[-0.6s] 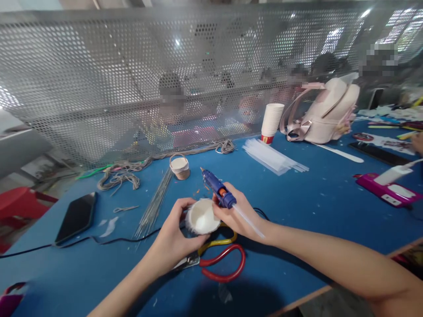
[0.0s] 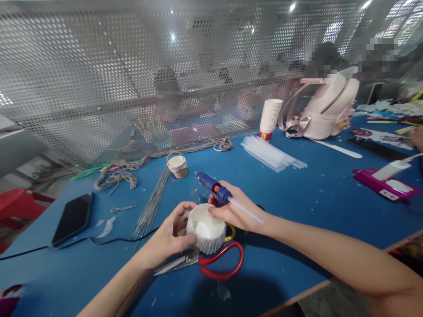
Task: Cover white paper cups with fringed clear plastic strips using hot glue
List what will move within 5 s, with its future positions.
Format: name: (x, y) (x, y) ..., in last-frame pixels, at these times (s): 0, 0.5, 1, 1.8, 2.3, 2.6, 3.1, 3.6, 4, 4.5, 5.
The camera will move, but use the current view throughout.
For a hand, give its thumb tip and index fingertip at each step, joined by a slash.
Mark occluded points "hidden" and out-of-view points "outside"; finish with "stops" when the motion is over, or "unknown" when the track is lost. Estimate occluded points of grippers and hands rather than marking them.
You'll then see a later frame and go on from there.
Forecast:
white paper cup with clear plastic fringe: (207, 229) (205, 233) (205, 235) (200, 232) (197, 226) (201, 229) (199, 231) (197, 231) (197, 231) (198, 228) (202, 222)
blue hot glue gun: (214, 188) (213, 191) (217, 186) (221, 186) (230, 228) (227, 241) (223, 242) (219, 242) (218, 243) (222, 249) (217, 189)
left hand: (198, 236)/(198, 211) (196, 234)/(207, 212) (190, 232)/(205, 208) (187, 225)/(199, 206) (191, 225)/(197, 201) (197, 231)/(201, 205) (192, 230)/(200, 206) (193, 229)/(201, 208) (194, 229)/(201, 209) (193, 229)/(198, 206) (190, 223)/(196, 202)
right hand: (212, 209)/(214, 200) (204, 217)/(214, 204) (207, 211)/(213, 197) (218, 204)/(221, 197) (231, 225)/(235, 222) (232, 222)/(235, 227) (228, 220)/(235, 229) (227, 219)/(234, 231) (225, 224)/(233, 233) (233, 224)/(236, 235) (215, 206)/(216, 202)

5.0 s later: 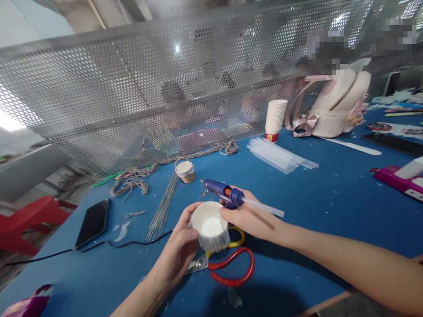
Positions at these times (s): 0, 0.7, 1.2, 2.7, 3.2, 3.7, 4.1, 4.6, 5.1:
white paper cup with clear plastic fringe: (210, 226) (211, 239) (201, 230) (202, 232) (202, 230) (202, 230) (209, 236) (211, 244) (213, 253)
blue hot glue gun: (224, 193) (218, 202) (228, 209) (222, 245) (220, 246) (227, 191) (218, 200) (217, 204) (215, 210)
left hand: (199, 227)/(204, 206) (210, 224)/(206, 223) (194, 207)/(202, 206) (200, 211)/(206, 211) (201, 212)/(205, 209) (193, 208)/(202, 207) (203, 214)/(207, 211) (205, 223)/(207, 227) (208, 222)/(209, 229)
right hand: (222, 210)/(224, 206) (222, 216)/(224, 213) (229, 221)/(227, 216) (237, 226)/(237, 238) (239, 230)/(236, 242) (221, 204)/(230, 204) (216, 222)/(220, 214) (218, 221)/(221, 217) (217, 226)/(216, 221)

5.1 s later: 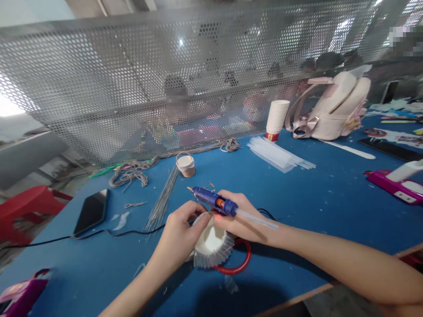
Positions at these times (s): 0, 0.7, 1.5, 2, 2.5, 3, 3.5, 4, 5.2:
white paper cup with clear plastic fringe: (212, 241) (211, 239) (206, 253) (202, 241) (201, 229) (198, 237) (199, 238) (200, 238) (209, 236)
blue hot glue gun: (215, 202) (216, 197) (230, 233) (238, 206) (232, 237) (224, 237) (223, 239) (224, 241) (210, 188)
left hand: (209, 213)/(208, 220) (208, 212)/(213, 212) (197, 204)/(203, 203) (201, 224)/(205, 209) (197, 206)/(203, 204) (197, 206)/(206, 209) (200, 209)/(207, 212) (201, 209)/(207, 216) (200, 209)/(207, 217)
right hand: (217, 216)/(216, 212) (214, 212)/(216, 208) (233, 228)/(238, 226) (242, 204)/(240, 205) (230, 233)/(241, 229) (228, 216)/(229, 220) (230, 216)/(233, 227) (234, 217)/(236, 229) (205, 214)/(215, 199)

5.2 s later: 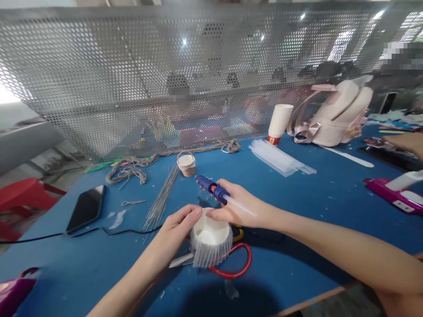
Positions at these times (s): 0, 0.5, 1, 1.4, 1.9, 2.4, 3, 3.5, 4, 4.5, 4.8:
white paper cup with clear plastic fringe: (211, 238) (211, 239) (213, 239) (208, 225) (207, 211) (205, 197) (203, 191) stops
blue hot glue gun: (213, 188) (215, 193) (211, 195) (224, 187) (217, 181) (230, 171) (237, 173) (237, 184) (240, 185) (234, 196) (234, 196)
left hand: (203, 209)/(209, 218) (205, 208)/(206, 223) (206, 210)/(208, 219) (199, 203)/(201, 209) (201, 194)/(201, 198) (196, 186)/(192, 193) (194, 183)/(196, 182) (185, 193)/(186, 196) (163, 206)/(159, 222) (146, 247)/(146, 251) (158, 231)/(148, 251)
right hand: (208, 215)/(218, 200) (214, 223)/(221, 204) (213, 218)/(219, 204) (215, 207)/(222, 202) (213, 193)/(213, 191) (220, 179)/(221, 181) (234, 186)/(236, 181) (246, 191)/(240, 187) (249, 185)/(238, 177) (221, 200)/(207, 197) (210, 202)/(201, 200)

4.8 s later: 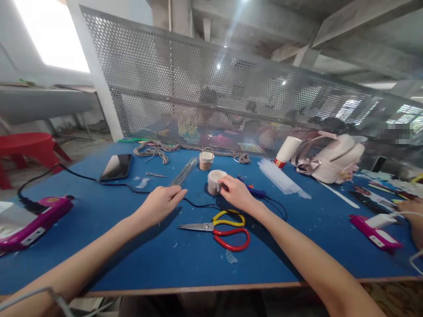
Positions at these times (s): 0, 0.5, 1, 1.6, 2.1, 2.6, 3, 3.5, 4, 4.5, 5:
white paper cup with clear plastic fringe: (216, 182) (219, 184) (221, 185) (220, 177) (202, 182) (186, 170) (183, 170) (196, 169) (205, 175) (207, 189) (209, 190)
left hand: (187, 191)/(175, 204) (197, 173)/(188, 182) (196, 185)/(189, 196) (198, 188)/(198, 190) (197, 188)/(201, 185) (179, 165)/(180, 164) (173, 164)/(175, 162) (189, 162)/(191, 162) (194, 173)/(201, 171) (196, 182)/(202, 183) (203, 179)/(206, 187)
right hand: (223, 189)/(216, 186) (234, 186)/(229, 186) (235, 187)/(230, 186) (233, 181)/(228, 181) (211, 181)/(202, 181) (216, 187)/(213, 189) (193, 213)/(193, 207) (191, 212)/(174, 212) (215, 201)/(206, 205) (220, 185)/(216, 184) (215, 191)/(215, 178)

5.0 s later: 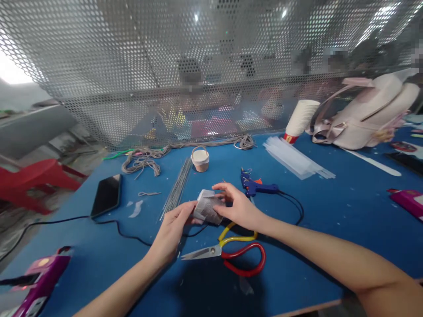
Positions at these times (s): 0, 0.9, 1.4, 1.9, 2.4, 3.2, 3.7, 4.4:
white paper cup with clear plastic fringe: (209, 207) (203, 199) (202, 199) (198, 195) stops
left hand: (196, 203)/(204, 206) (200, 214)/(199, 207) (202, 211)/(202, 215) (190, 207)/(195, 208) (168, 193)/(176, 190) (175, 195)/(166, 208) (170, 192)/(178, 195) (177, 192)/(179, 190)
right hand: (215, 209)/(212, 191) (218, 212)/(211, 211) (216, 222)/(210, 216) (217, 193)/(226, 192) (225, 183)/(227, 186) (227, 188)/(230, 193) (227, 182)/(235, 189) (222, 173)/(227, 181)

